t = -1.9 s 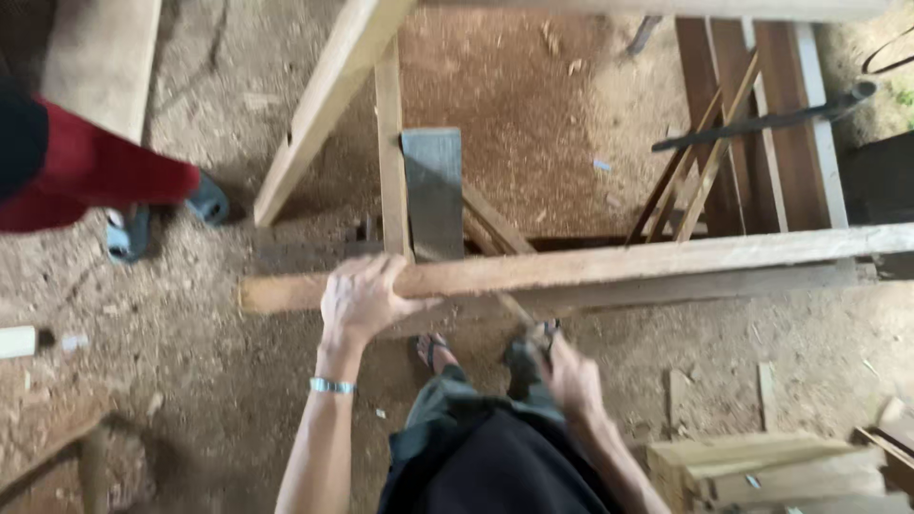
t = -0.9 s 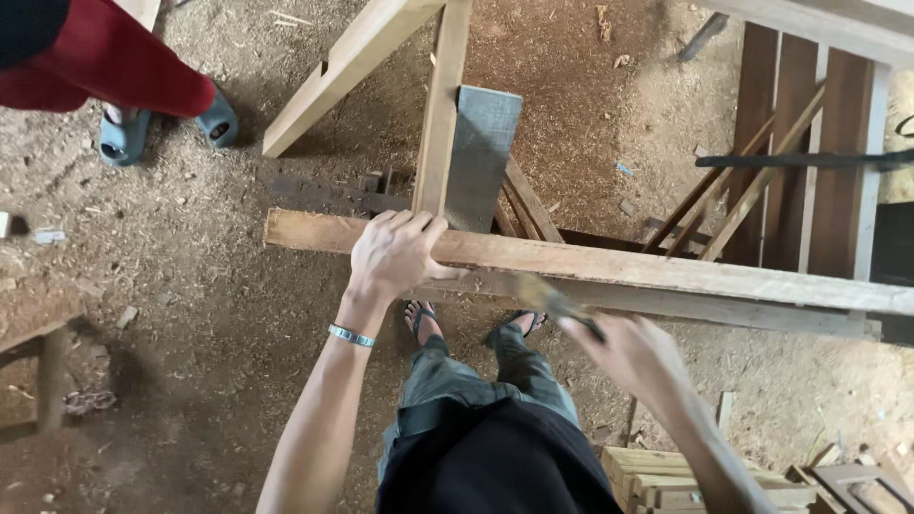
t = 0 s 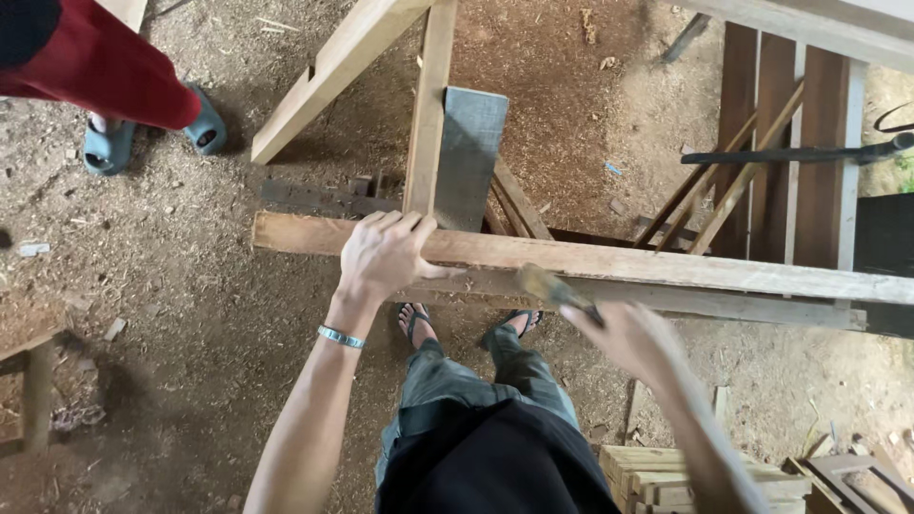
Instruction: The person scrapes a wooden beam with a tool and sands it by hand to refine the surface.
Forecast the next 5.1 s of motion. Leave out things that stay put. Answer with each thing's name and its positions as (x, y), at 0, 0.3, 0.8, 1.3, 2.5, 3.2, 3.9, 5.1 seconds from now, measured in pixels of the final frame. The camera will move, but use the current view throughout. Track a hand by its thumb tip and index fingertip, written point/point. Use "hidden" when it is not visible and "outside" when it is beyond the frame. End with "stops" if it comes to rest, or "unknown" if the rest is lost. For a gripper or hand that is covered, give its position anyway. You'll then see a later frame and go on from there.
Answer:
metal scraper with dark handle: (561, 294) (583, 301) (597, 307) (529, 302) (437, 291) (328, 290) (431, 308) (239, 307)
long pale wooden beam: (614, 263) (611, 260) (612, 265) (611, 269) (603, 256) (600, 248) (600, 250) (601, 240)
left hand: (453, 278)/(424, 221) (449, 279)/(424, 225) (438, 280)/(428, 223) (550, 337)/(526, 286) (441, 323)/(439, 304) (360, 325)/(357, 310) (436, 346)/(428, 316) (277, 312)/(229, 296)
right hand: (576, 319)/(600, 335) (589, 320)/(601, 339) (613, 335)/(617, 347) (531, 340)/(535, 310) (608, 202)/(606, 194) (611, 199)/(606, 197) (615, 195)/(610, 196) (616, 192)/(610, 196)

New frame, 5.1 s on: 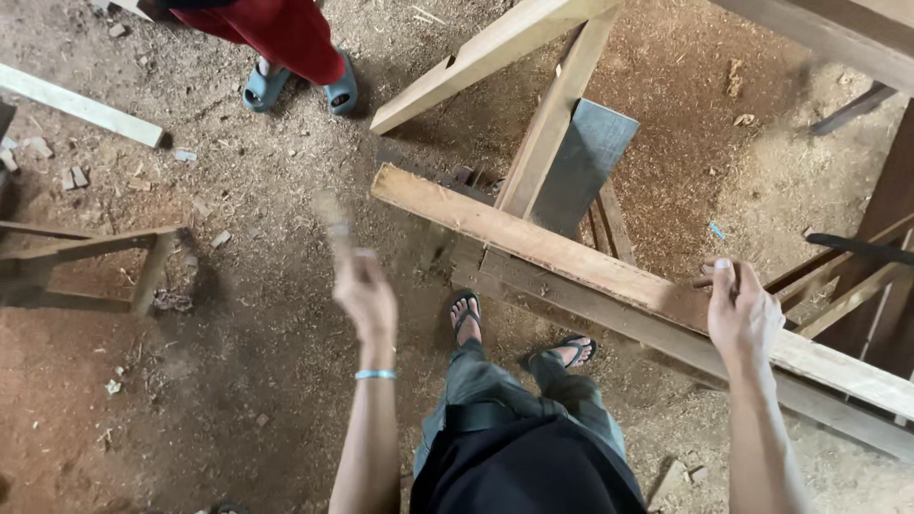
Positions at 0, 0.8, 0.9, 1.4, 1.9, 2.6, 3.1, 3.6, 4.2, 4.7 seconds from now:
metal scraper with dark handle: (340, 240) (349, 205) (314, 200) (362, 193) (364, 195) (423, 231) (430, 245) (381, 239) (440, 248) (493, 275)
left hand: (367, 256)/(336, 227) (362, 236)/(359, 230) (341, 232)/(328, 202) (373, 215)/(367, 191) (372, 229)/(359, 189) (415, 252)/(422, 245) (434, 251)/(440, 260) (379, 248)/(338, 261) (433, 257)/(382, 261) (477, 281)/(425, 278)
right hand: (725, 267)/(715, 269) (717, 268)/(715, 278) (718, 270)/(711, 277) (716, 271)/(716, 286) (722, 267)/(719, 275) (715, 269)/(700, 279) (712, 264)/(701, 270) (710, 264)/(701, 277) stops

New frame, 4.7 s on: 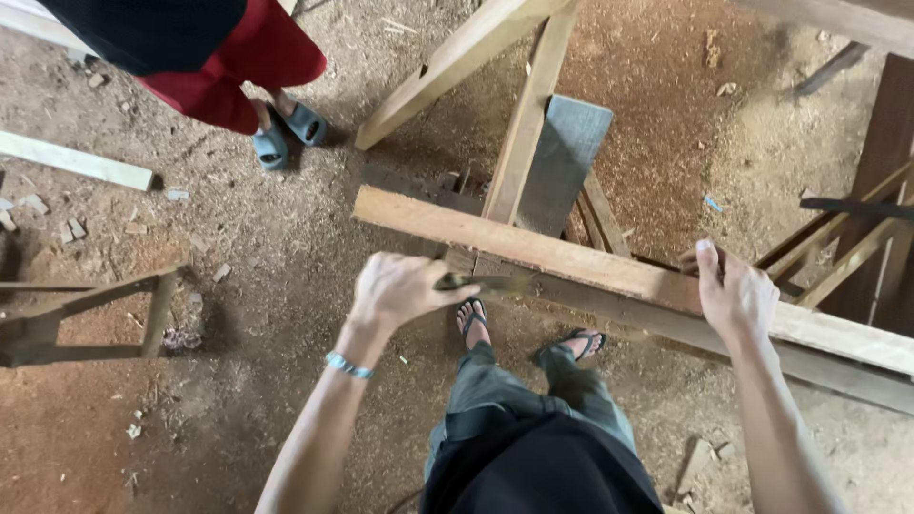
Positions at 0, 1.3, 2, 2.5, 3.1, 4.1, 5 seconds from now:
metal scraper with dark handle: (483, 284) (386, 249) (415, 259) (410, 261) (393, 245) (409, 268) (500, 292)
left hand: (467, 292)/(415, 296) (390, 265)/(350, 279) (407, 275)/(357, 289) (402, 279)/(357, 285) (391, 262)/(336, 282) (413, 284)/(370, 289) (495, 305)/(442, 304)
right hand: (701, 243)/(691, 256) (697, 248)/(710, 284) (701, 246)/(710, 278) (692, 243)/(710, 284) (700, 248)/(713, 282) (698, 252)/(714, 283) (696, 247)/(713, 296)

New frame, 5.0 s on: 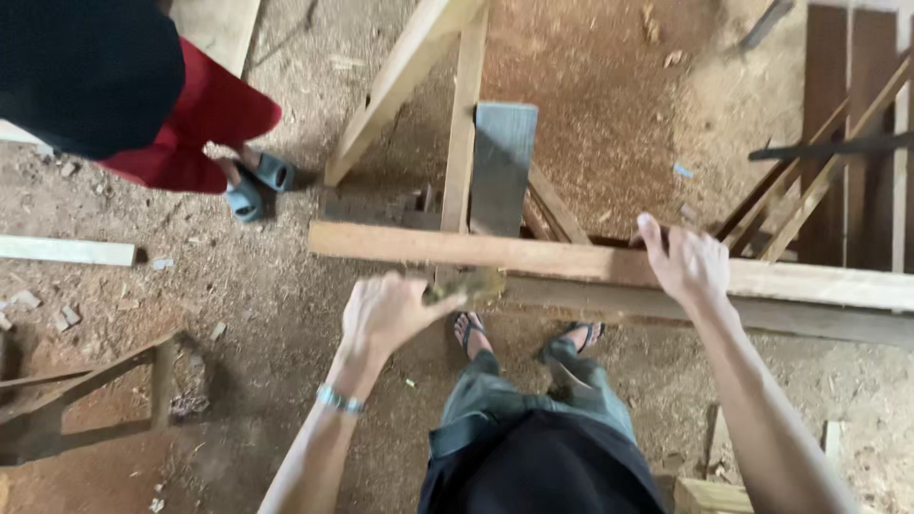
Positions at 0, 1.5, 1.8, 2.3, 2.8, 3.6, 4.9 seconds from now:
metal scraper with dark handle: (460, 288) (497, 273) (432, 258) (456, 262) (496, 282) (621, 336) (503, 282)
long pale wooden beam: (651, 268) (660, 264) (658, 261) (652, 259) (656, 267) (672, 291) (695, 281)
left hand: (456, 301)/(407, 309) (500, 286)/(447, 293) (447, 282)/(411, 274) (465, 282)/(431, 278) (490, 298)/(444, 298) (579, 412)/(576, 360) (478, 266)/(441, 211)
right hand: (645, 212)/(673, 256) (658, 211)/(646, 236) (653, 210)/(645, 236) (650, 211)/(662, 258) (650, 214)/(648, 252) (600, 346)/(589, 338) (504, 310)/(523, 317)

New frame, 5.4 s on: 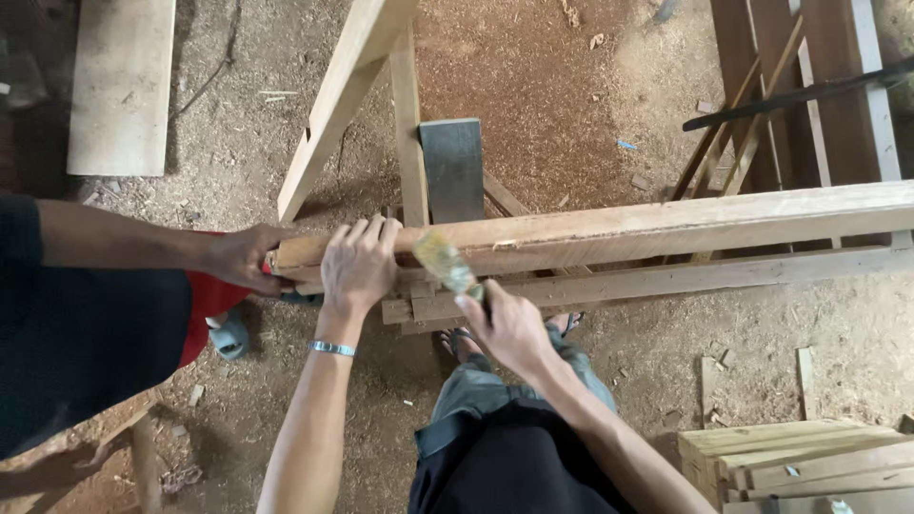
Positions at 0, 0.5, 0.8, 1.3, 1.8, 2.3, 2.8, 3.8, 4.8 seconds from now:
metal scraper with dark handle: (453, 270) (448, 279) (548, 245) (639, 260) (603, 239) (568, 269) (551, 269) (622, 239) (524, 293)
long pale wooden beam: (631, 233) (640, 235) (624, 232) (616, 231) (612, 234) (608, 228) (609, 234) (604, 245) (667, 227)
left hand: (408, 259)/(388, 225) (436, 281)/(389, 230) (434, 282)/(387, 234) (432, 284)/(381, 234) (425, 278)/(381, 231) (429, 278)/(379, 234) (431, 278)/(381, 233) (424, 293)/(386, 251) (430, 286)/(383, 255)
right hand: (463, 299)/(483, 304) (463, 296)/(487, 291) (557, 268)/(552, 281) (638, 285)/(655, 283) (601, 262)/(611, 267) (569, 295)/(575, 300) (556, 293)/(570, 310) (609, 263)/(619, 276) (547, 302)/(573, 316)

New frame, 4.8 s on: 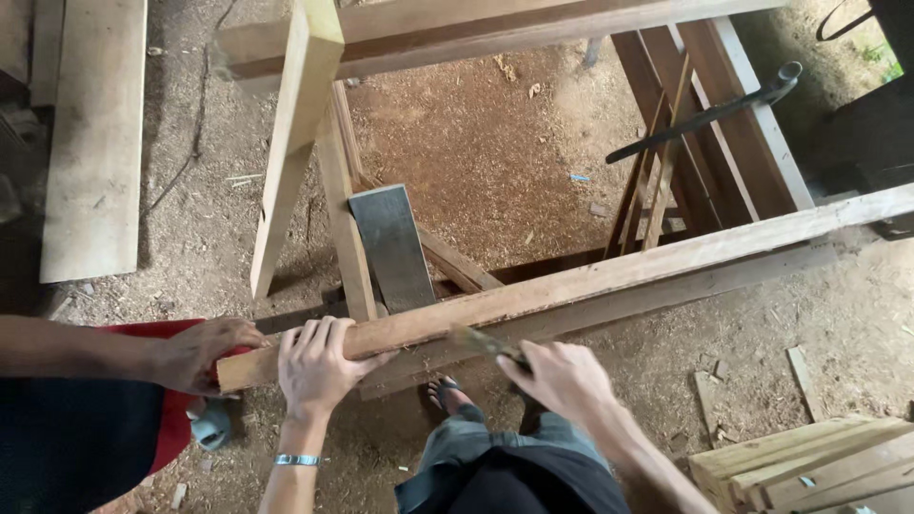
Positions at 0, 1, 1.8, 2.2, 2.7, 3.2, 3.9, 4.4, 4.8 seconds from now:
metal scraper with dark handle: (493, 348) (655, 325) (740, 290) (726, 307) (672, 318) (683, 296) (693, 288) (727, 353) (741, 335)
long pale wooden beam: (607, 277) (577, 290) (577, 290) (595, 283) (592, 280) (583, 283) (531, 297) (480, 306) (477, 305)
left hand: (398, 355)/(349, 330) (394, 327)/(362, 300) (411, 311)/(402, 286) (593, 308)/(569, 258) (651, 287)/(645, 250) (640, 284)/(647, 245) (634, 286)/(633, 250) (640, 291)/(638, 260) (635, 297)/(632, 260)
right hand: (514, 356)/(543, 365) (659, 342)/(656, 357) (749, 314)/(738, 325) (722, 326)/(718, 322) (679, 337)/(656, 331) (680, 308)/(702, 286) (698, 298)/(706, 273) (745, 324)/(757, 310) (758, 309)/(772, 291)

